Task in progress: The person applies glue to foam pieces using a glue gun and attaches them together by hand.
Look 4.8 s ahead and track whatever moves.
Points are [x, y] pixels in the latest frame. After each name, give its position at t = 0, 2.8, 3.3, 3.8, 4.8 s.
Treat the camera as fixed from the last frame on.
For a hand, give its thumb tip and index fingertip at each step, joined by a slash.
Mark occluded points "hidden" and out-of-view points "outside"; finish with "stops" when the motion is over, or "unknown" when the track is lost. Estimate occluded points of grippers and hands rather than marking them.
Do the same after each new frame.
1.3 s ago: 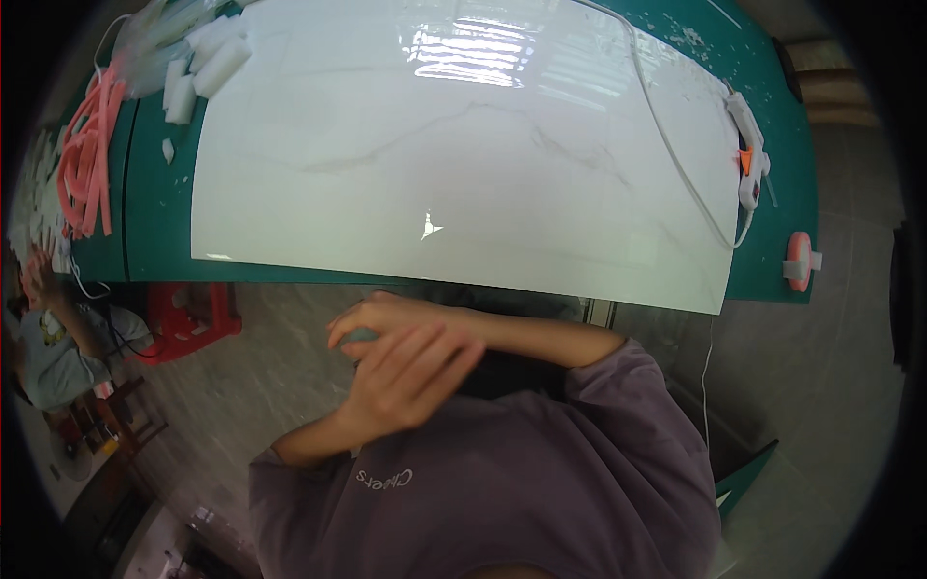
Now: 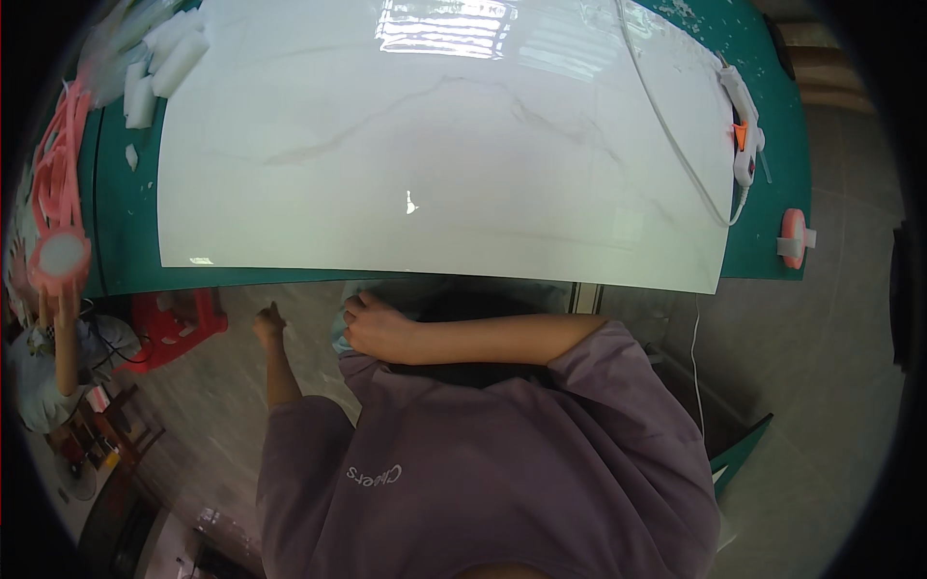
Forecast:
pink-rimmed white foam disc: [59, 258] [126, 216] [125, 216] [126, 224] [122, 218]
white foam block: [142, 103] [142, 103] [142, 103] [142, 103] [120, 119]
left hand: [277, 304]/[274, 314] [132, 236]/[101, 202] [150, 237]/[99, 199] [152, 229]/[104, 206] [160, 199]/[109, 198]

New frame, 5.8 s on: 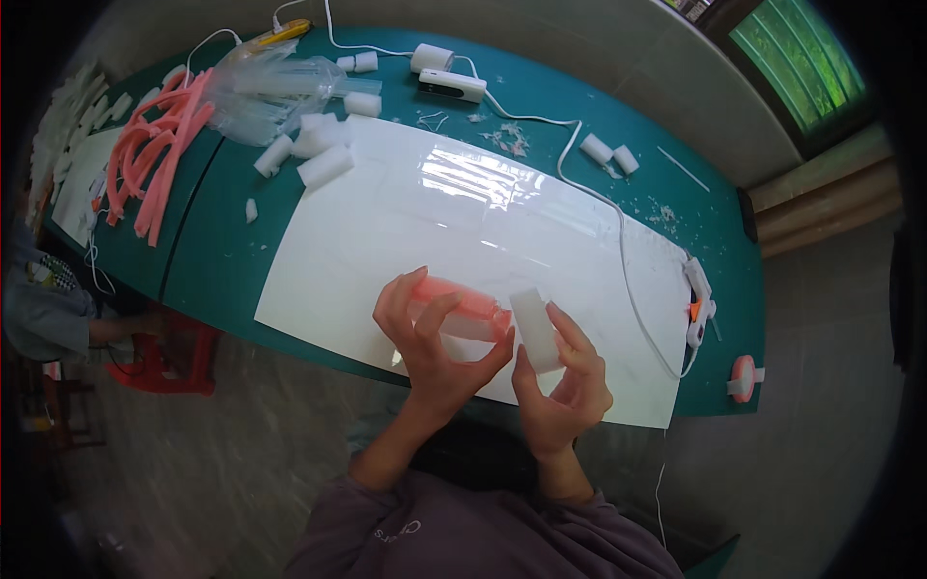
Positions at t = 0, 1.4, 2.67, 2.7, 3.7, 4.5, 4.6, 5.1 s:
pink-rimmed white foam disc: [459, 308] [486, 290] [550, 294] [549, 293] [558, 302] [557, 305] stops
white foam block: [535, 330] [547, 292] hidden hidden [541, 324] hidden hidden hidden
left hand: [503, 331]/[455, 294] [516, 315]/[514, 261] [524, 320]/[552, 298] [524, 319]/[554, 298] [541, 325]/[547, 273] [538, 321]/[537, 295] [537, 321]/[539, 293] [550, 326]/[555, 294]
right hand: [516, 356]/[551, 338] [536, 305]/[559, 285] [595, 282]/[576, 249] [590, 284]/[567, 252] [590, 302]/[579, 284] [596, 302]/[582, 281] [598, 303]/[584, 280] [607, 308]/[590, 286]

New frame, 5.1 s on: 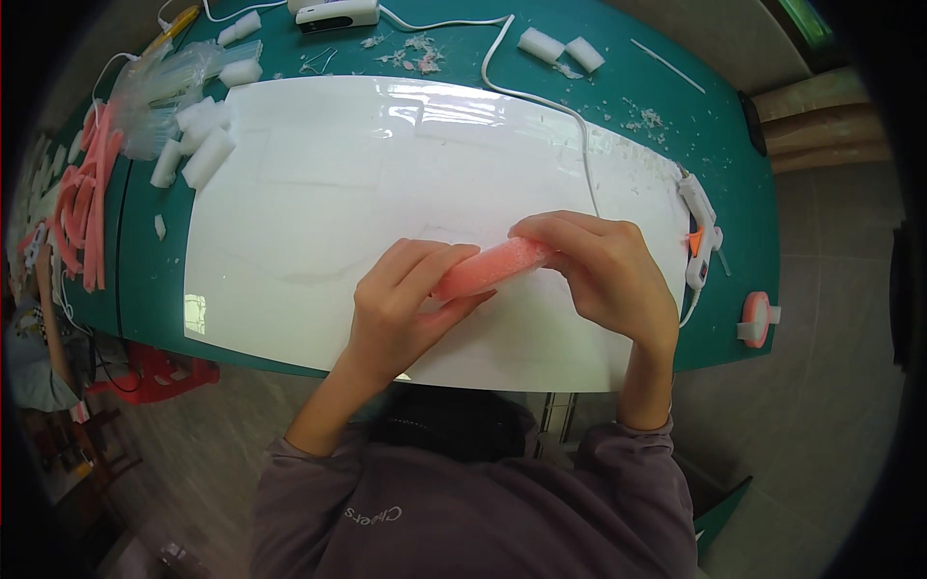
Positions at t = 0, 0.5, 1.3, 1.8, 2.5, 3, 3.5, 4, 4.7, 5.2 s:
white hot glue gun: [702, 226] [702, 226] [702, 226] [702, 226] [718, 222] [696, 219] [641, 235] [647, 234] [661, 239] [690, 219]
left hand: [481, 288]/[473, 251] [462, 299]/[462, 258] [484, 277]/[478, 245] [480, 269]/[473, 242] [492, 277]/[486, 254] stops
right hand: [561, 258]/[526, 233] [540, 263]/[512, 240] [530, 269]/[511, 233] [525, 261]/[510, 222] [696, 252]/[714, 248] [672, 255]/[692, 236] [627, 279]/[669, 247] [642, 272]/[677, 246] [662, 273]/[693, 247] [686, 241]/[691, 245]

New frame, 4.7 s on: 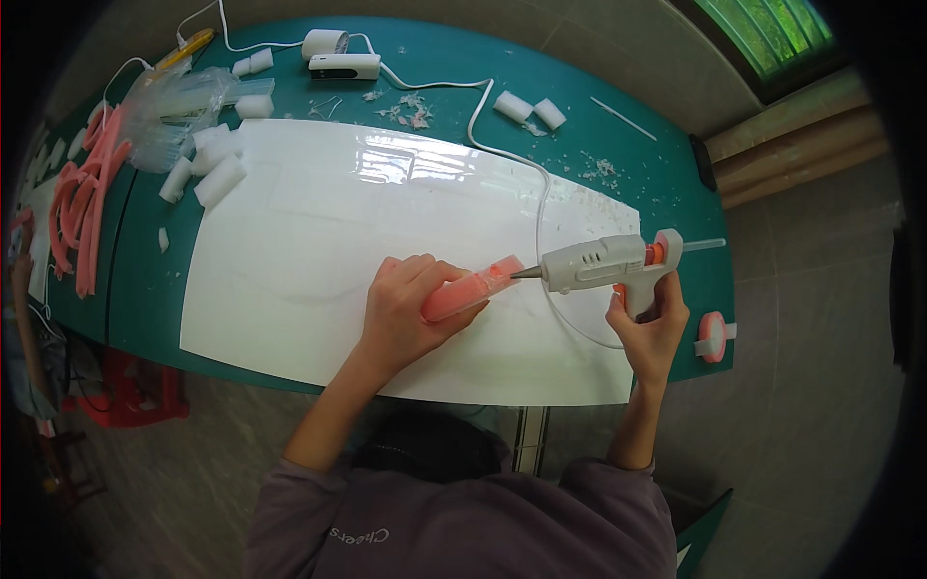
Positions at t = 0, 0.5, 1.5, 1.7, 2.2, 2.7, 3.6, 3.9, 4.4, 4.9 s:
pink-rimmed white foam disc: [472, 289] [473, 284] [503, 281] [511, 283] [499, 287] [490, 288] [485, 293] stops
white hot glue gun: [613, 266] [642, 254] hidden hidden [638, 260] stops
white foam block: [219, 149] [219, 149] [219, 149] [228, 145] [220, 132] [609, 228] [532, 289] [528, 300] stops
left hand: [474, 306]/[458, 287] [474, 302]/[454, 286] [497, 292]/[480, 277] [502, 294]/[487, 278] [494, 304]/[482, 282] [481, 301]/[469, 289] [480, 310]/[471, 284] [478, 309]/[468, 289] [482, 314]/[471, 289] [480, 317]/[474, 289]
right hand: [615, 294]/[640, 269] [639, 273]/[644, 277] [213, 151]/[208, 126] [231, 144]/[217, 131] [253, 136]/[217, 106] [610, 255]/[621, 215] [541, 318]/[521, 307] [536, 323]/[524, 302] [532, 325]/[519, 301] [537, 330]/[520, 305]

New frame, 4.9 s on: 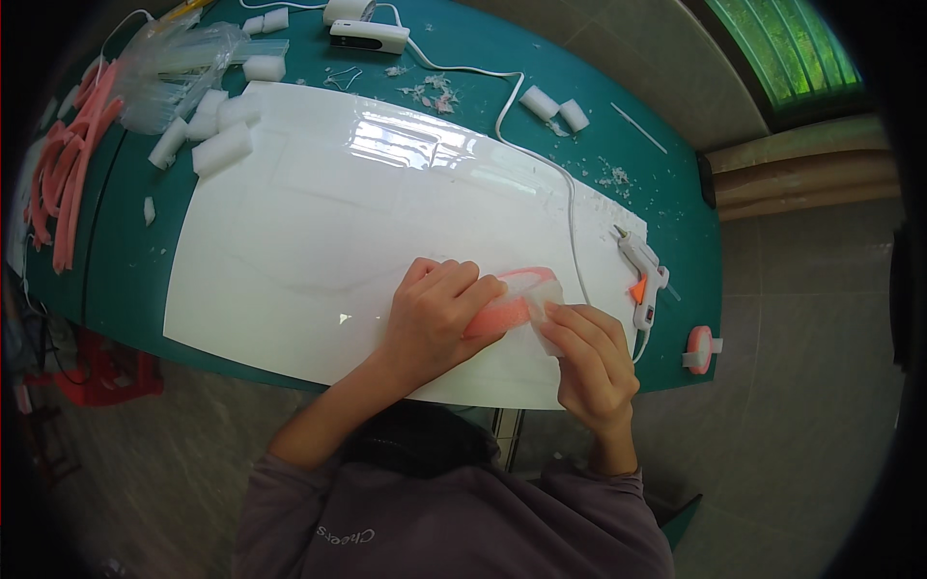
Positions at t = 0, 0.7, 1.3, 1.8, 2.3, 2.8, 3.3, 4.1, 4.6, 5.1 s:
pink-rimmed white foam disc: [507, 303] [511, 300] [511, 301] [500, 303] [479, 305] [475, 308] [472, 310] [479, 307] [469, 310] [468, 312]
white foam block: [549, 316] [550, 317] [550, 316] [552, 326] [545, 321] [538, 326] [536, 324] [539, 325] [535, 327] [532, 330]
right hand: [558, 340]/[550, 316] [548, 356]/[546, 310] [552, 361]/[559, 290] [575, 353]/[564, 300] [562, 336]/[564, 303] [550, 340]/[554, 302] [551, 342]/[548, 298] [550, 358]/[548, 298] [546, 358]/[527, 295] [544, 361]/[524, 303]

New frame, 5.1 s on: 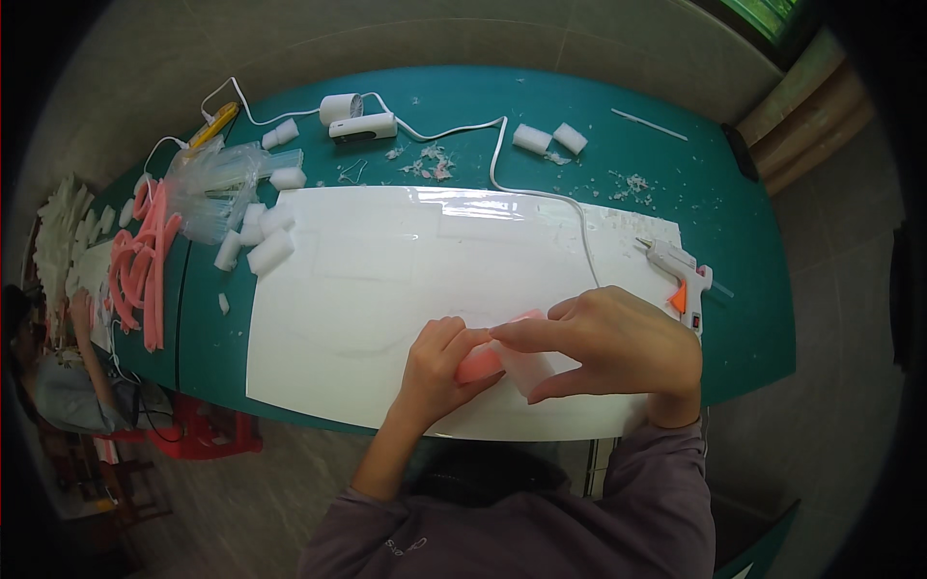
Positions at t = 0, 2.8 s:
right hand: [541, 394]/[510, 343] [536, 392]/[526, 332]

